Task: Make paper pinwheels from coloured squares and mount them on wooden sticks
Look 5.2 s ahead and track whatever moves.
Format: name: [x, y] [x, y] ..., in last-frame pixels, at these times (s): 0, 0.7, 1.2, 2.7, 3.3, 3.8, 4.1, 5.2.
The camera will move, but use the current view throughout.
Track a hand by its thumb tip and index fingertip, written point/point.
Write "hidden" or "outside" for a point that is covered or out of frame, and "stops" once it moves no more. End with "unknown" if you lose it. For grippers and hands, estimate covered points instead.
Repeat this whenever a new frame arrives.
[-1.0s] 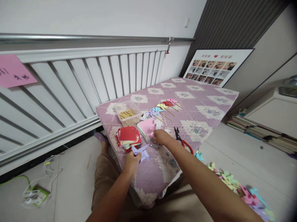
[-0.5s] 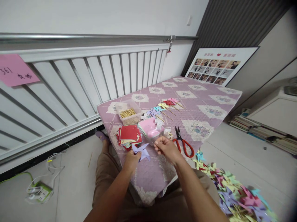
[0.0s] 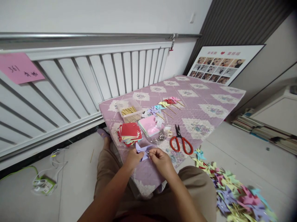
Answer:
left hand: [143, 152]/[143, 153] [142, 149]/[142, 150] [141, 148]/[140, 148] [142, 151]/[143, 153] stops
right hand: [150, 154]/[150, 155] [156, 152]/[155, 153] [152, 165]/[149, 168] [147, 149]/[149, 154] [145, 153]/[143, 156] stops

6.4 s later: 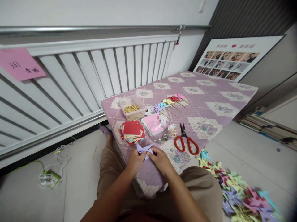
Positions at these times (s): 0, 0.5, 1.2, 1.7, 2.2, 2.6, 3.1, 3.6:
right hand: [147, 153]/[147, 153] [148, 153]/[148, 155] [149, 155]/[150, 157] [148, 156]/[149, 158] [148, 156]/[150, 159] [149, 155]/[151, 158] [150, 154]/[151, 156] [150, 153]/[150, 155]

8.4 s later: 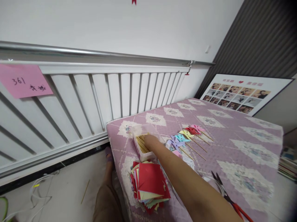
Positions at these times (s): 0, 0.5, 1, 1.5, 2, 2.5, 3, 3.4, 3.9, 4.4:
thin wooden stick: hidden hidden [193, 200] outside outside hidden hidden hidden hidden hidden
right hand: [142, 142]/[143, 139] [142, 135]/[143, 134] [188, 189]/[191, 198] outside outside unknown

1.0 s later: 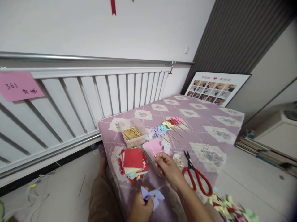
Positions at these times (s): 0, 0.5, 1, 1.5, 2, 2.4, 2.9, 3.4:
lavender paper pinwheel: [153, 196] [153, 195] outside outside outside outside outside outside
thin wooden stick: [158, 162] [185, 212] outside outside outside outside outside outside
left hand: [155, 196]/[151, 194] [156, 198]/[152, 193] outside/[162, 221] outside outside outside outside outside
right hand: [155, 155]/[157, 161] [180, 203]/[182, 211] outside outside outside outside outside outside

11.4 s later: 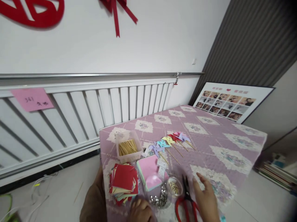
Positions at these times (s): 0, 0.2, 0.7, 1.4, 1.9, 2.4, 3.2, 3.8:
left hand: [150, 221]/[154, 220] [148, 219]/[151, 219] [145, 221]/outside [120, 189]/[124, 180] [119, 188]/[124, 179] [119, 188]/[123, 180] [119, 187]/[123, 180] [120, 178]/[124, 179]
right hand: [193, 179]/[194, 174] [168, 199]/[169, 192] [160, 215]/[160, 208] outside stops

